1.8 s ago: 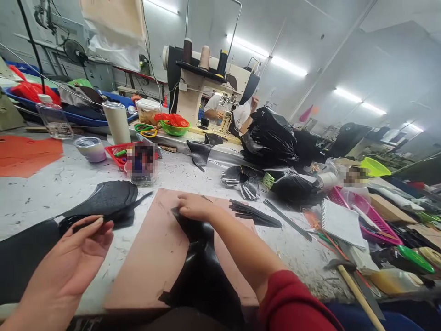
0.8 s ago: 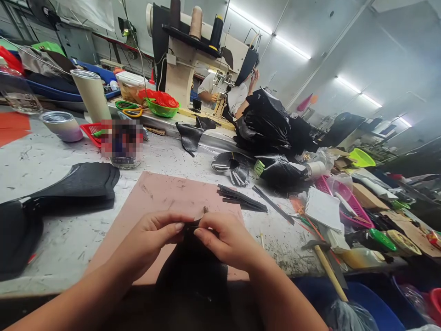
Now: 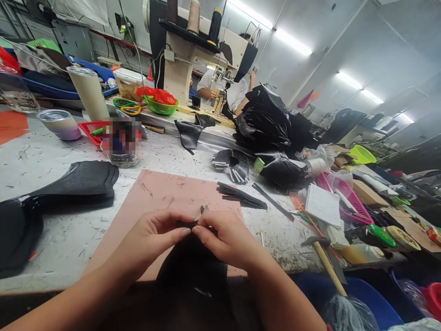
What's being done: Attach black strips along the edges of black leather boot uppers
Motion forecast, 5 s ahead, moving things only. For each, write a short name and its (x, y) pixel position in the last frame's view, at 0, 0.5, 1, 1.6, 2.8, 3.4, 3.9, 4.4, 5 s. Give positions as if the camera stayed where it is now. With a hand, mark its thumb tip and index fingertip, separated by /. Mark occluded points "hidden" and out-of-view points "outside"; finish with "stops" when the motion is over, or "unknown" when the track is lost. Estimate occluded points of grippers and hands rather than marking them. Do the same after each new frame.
black leather boot upper: (193, 276) (192, 278) (191, 274) (191, 265) (190, 259) (189, 265) (190, 265) (191, 266) (191, 270)
short black strip: (193, 223) (196, 227) (196, 228) (197, 228) (208, 222) (208, 221) (210, 221) (212, 216) (210, 220)
left hand: (190, 232)/(192, 222) (193, 233)/(194, 228) (191, 233)/(196, 237) (183, 235)/(183, 241) (204, 226)/(198, 235) (202, 228)/(192, 233) (204, 228)/(201, 231) (205, 226)/(205, 227) (203, 229)/(205, 230)
right hand: (195, 230)/(203, 239) (202, 234)/(209, 239) (201, 233)/(207, 236) (203, 239)/(208, 238) (217, 226)/(225, 233) (213, 227)/(222, 233) (213, 225)/(221, 230) (219, 226)/(223, 229) (219, 227)/(224, 232)

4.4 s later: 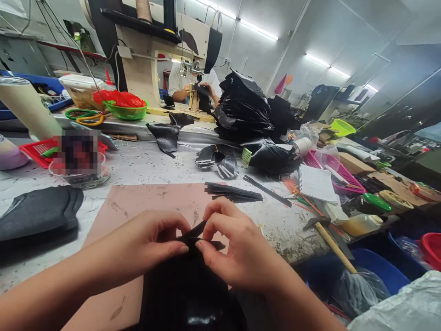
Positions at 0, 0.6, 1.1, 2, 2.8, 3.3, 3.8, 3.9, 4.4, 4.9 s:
black leather boot upper: (187, 290) (188, 295) (188, 295) (188, 298) (182, 272) (166, 134) (168, 130) stops
short black strip: (194, 232) (192, 238) (189, 234) (188, 237) (179, 226) hidden hidden hidden hidden hidden
bundle of black zippers: (233, 193) (233, 193) (233, 193) (233, 193) (233, 193) (233, 193) (226, 188) (225, 187) (232, 185) (233, 186)
left hand: (187, 246)/(190, 246) (183, 251)/(190, 249) (186, 244)/(183, 248) (186, 246)/(189, 246) (166, 227)/(170, 239) unknown
right hand: (203, 244)/(207, 248) (203, 245)/(209, 252) (200, 251)/(207, 251) (194, 244)/(202, 248) (181, 248)/(183, 231) (165, 97)/(167, 104) (227, 181)/(225, 181) (230, 192)/(227, 190) (223, 188)/(220, 190) (224, 185)/(221, 186)

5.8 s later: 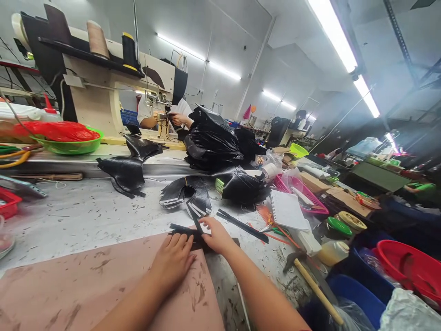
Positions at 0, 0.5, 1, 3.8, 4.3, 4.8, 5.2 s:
black zipper: (198, 223) (202, 218) (295, 208) outside outside outside outside
bundle of black zippers: (200, 239) (198, 238) (208, 242) (201, 248) stops
left hand: (191, 249)/(192, 236) (195, 255)/(194, 240) (197, 236)/(196, 231) unknown
right hand: (204, 236)/(196, 223) (212, 221)/(212, 209) (285, 209)/(290, 207) unknown

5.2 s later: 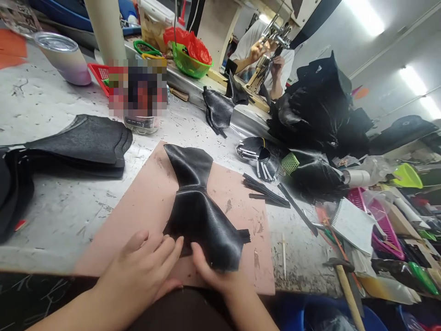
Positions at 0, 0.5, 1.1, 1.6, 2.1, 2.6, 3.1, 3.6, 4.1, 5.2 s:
black leather boot upper: (197, 204) (196, 202) (194, 200) (194, 199) (191, 195) (194, 192) (197, 191) (203, 191) (191, 207) (178, 201)
black zipper: (189, 246) (197, 245) (194, 248) (198, 247) (200, 247) (198, 244) (195, 245) (199, 244) (164, 244) (151, 236)
left hand: (185, 271)/(182, 242) (192, 281)/(186, 261) (191, 288)/(186, 262) (188, 288)/(187, 262) (195, 283)/(195, 262) (208, 268)/(210, 259) (212, 285)/(214, 263) (218, 286)/(209, 290) (198, 248)/(191, 239) (183, 246)/(176, 237)
right hand: (197, 243)/(199, 223) (213, 241)/(214, 223) (213, 234)/(212, 236) (214, 228)/(215, 234) (217, 232)/(218, 230) (225, 233)/(228, 235) (234, 234)/(244, 244) (236, 233)/(244, 245) (214, 266)/(213, 256) (187, 257)/(188, 247)

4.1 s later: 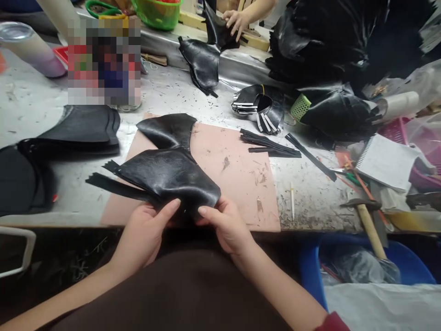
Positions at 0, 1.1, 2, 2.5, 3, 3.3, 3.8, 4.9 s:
black leather boot upper: (171, 164) (158, 161) (164, 165) (162, 162) (156, 161) (154, 161) (155, 161) (177, 158)
black zipper: (152, 197) (142, 193) (140, 196) (140, 191) (137, 196) (132, 196) (132, 194) (183, 204)
thin white marking pen: (292, 201) (292, 201) (292, 201) (292, 201) (292, 201) (292, 201) (292, 201) (236, 216)
left hand: (183, 196)/(183, 194) (171, 197)/(171, 195) (180, 201)/(175, 192) unknown
right hand: (200, 207)/(204, 203) (174, 204)/(179, 199) (184, 206)/(190, 207) (184, 204)/(190, 203) (181, 206)/(186, 206) (181, 207)/(182, 206) (186, 206)/(186, 202) (224, 208)/(217, 210)

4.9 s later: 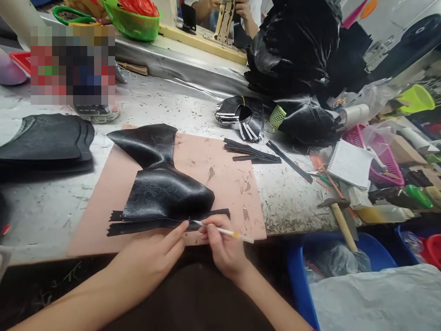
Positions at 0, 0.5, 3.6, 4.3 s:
black leather boot upper: (160, 175) (160, 175) (153, 199) (170, 209)
black zipper: (169, 222) (168, 225) hidden (105, 253)
thin white marking pen: (224, 231) (210, 229) hidden hidden
short black strip: hidden hidden outside (108, 188)
left hand: (164, 247)/(182, 239) (166, 250)/(185, 242) outside (21, 130)/(59, 141)
right hand: (211, 224)/(204, 226) (202, 225)/(195, 230) (81, 153)/(79, 146) (163, 156)/(163, 158)

